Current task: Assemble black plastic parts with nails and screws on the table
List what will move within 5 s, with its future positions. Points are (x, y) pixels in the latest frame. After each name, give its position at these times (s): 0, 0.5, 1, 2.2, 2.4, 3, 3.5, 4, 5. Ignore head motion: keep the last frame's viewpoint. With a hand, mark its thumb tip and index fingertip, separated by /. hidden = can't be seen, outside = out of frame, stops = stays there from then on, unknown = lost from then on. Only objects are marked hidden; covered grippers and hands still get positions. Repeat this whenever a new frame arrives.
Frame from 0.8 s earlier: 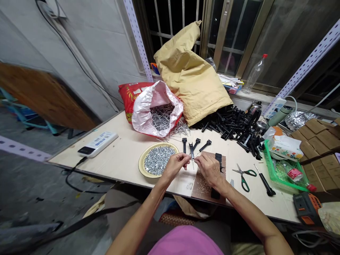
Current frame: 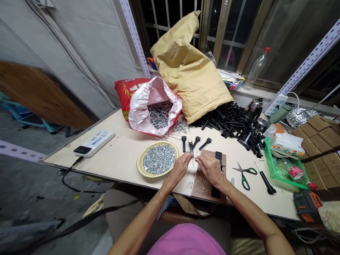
black plastic part with nail: (198, 160) (196, 160) (197, 160) (200, 159) (201, 160) (189, 160) (180, 155) (172, 154) (188, 157)
left hand: (191, 155)/(188, 162) (190, 154)/(188, 162) (190, 154)/(187, 162) (187, 170)/(186, 172) (171, 160)/(171, 162) (167, 158)/(168, 159) (164, 151)/(162, 154) (163, 149)/(162, 149) (172, 153)/(171, 155)
right hand: (196, 159)/(195, 160) (194, 158)/(194, 159) (193, 159)/(194, 160) (198, 158)/(195, 159) (198, 158)/(196, 159) (185, 157)/(183, 159) (173, 154)/(171, 155) (167, 153)/(163, 153) (175, 156)/(175, 157)

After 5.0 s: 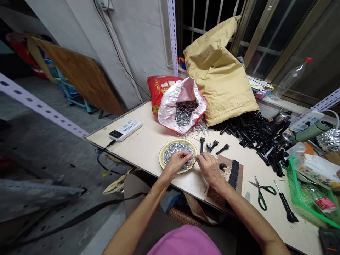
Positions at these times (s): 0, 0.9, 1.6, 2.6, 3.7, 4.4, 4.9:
black plastic part with nail: (207, 162) (207, 165) (244, 180) (251, 203) hidden hidden hidden
black plastic part with nail: (208, 148) (208, 148) (208, 148) (208, 148) (208, 148) (207, 152) (221, 172)
left hand: (194, 155)/(192, 156) (196, 157)/(193, 158) (216, 175)/(216, 170) (214, 186)/(223, 176) (207, 173)/(209, 168) (209, 178)/(210, 182) (209, 168)/(207, 167)
right hand: (195, 158)/(195, 159) (197, 160)/(196, 162) (237, 176)/(233, 175) (238, 199)/(231, 202) (210, 208)/(207, 216) (209, 167)/(210, 170) (218, 169)/(210, 165)

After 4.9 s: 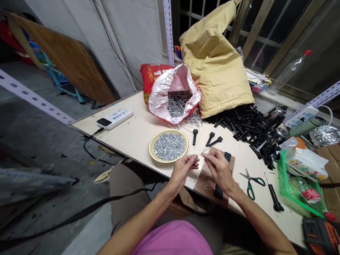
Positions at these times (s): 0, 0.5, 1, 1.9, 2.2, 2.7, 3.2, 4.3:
black plastic part with nail: (210, 161) (213, 169) (220, 175) (218, 173) (218, 173) (220, 174) (242, 167) (222, 231)
left hand: (197, 157)/(196, 156) (203, 159)/(203, 158) (209, 165)/(205, 163) (209, 164)/(206, 163) (209, 164)/(206, 163) (212, 167)/(209, 163) (211, 179)/(214, 169) (202, 177)/(212, 167)
right hand: (206, 158)/(199, 153) (208, 164)/(201, 161) (211, 167)/(208, 168) (211, 167)/(206, 167) (211, 167)/(207, 167) (214, 168)/(210, 171) (234, 161)/(230, 163) (212, 224)/(212, 228)

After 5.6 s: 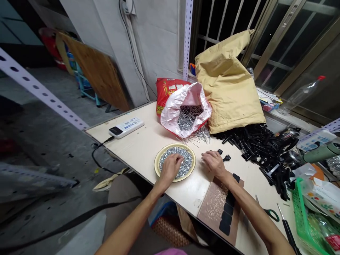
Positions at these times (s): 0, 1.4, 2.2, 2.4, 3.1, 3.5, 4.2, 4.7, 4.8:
black plastic part with nail: (207, 156) (210, 181) (217, 186) (222, 190) (252, 225) (251, 222) (250, 216) outside outside
left hand: (182, 158)/(183, 162) (200, 173)/(198, 172) (207, 178)/(204, 176) (211, 181)/(209, 177) (212, 204)/(218, 193) (209, 203)/(218, 193) (209, 202)/(217, 192) (205, 202)/(216, 192) (206, 202)/(217, 192)
right hand: (203, 158)/(198, 161) (202, 176)/(199, 177) (211, 183)/(208, 187) (217, 186)/(214, 189) (237, 211)/(235, 213) unknown

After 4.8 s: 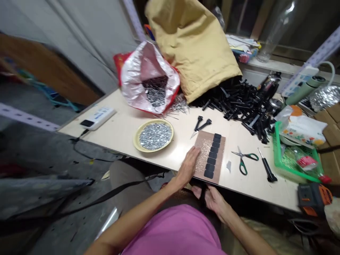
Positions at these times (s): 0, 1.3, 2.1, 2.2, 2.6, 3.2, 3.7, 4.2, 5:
black plastic part with nail: (198, 123) (194, 119) (175, 134) (176, 135) (178, 139) (186, 142) (187, 144) (190, 145) (194, 146)
left hand: (192, 160)/(200, 150) (155, 134)/(162, 137) (150, 127)/(155, 128) (150, 127)/(156, 128) (159, 131)/(161, 130) (167, 134)/(170, 134) (171, 136)/(173, 136) (174, 138)/(175, 138) (179, 138)/(180, 139)
right hand: (201, 181)/(199, 186) (189, 119)/(184, 118) (166, 133)/(160, 130) (168, 134)/(162, 131) (171, 135)/(171, 137) (177, 139)/(176, 141) (178, 139)/(178, 147) (182, 140)/(184, 145) (186, 143)/(186, 145)

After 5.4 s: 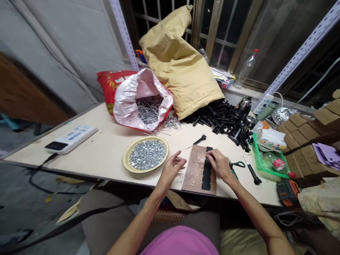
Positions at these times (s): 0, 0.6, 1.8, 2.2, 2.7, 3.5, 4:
black plastic part with nail: (215, 158) (226, 155) (225, 160) (226, 156) (196, 152) (166, 151) (171, 152)
left hand: (186, 159)/(184, 152) (197, 172)/(199, 164) (195, 171)/(196, 165) (173, 156)/(177, 152) (151, 151)/(154, 154) (149, 145)/(151, 145) (155, 143)/(156, 145)
right hand: (206, 155)/(204, 156) (214, 151)/(213, 152) (213, 155)/(212, 159) (216, 152)/(213, 153) (190, 151)/(186, 152) (158, 150)/(152, 149) (164, 148)/(162, 149)

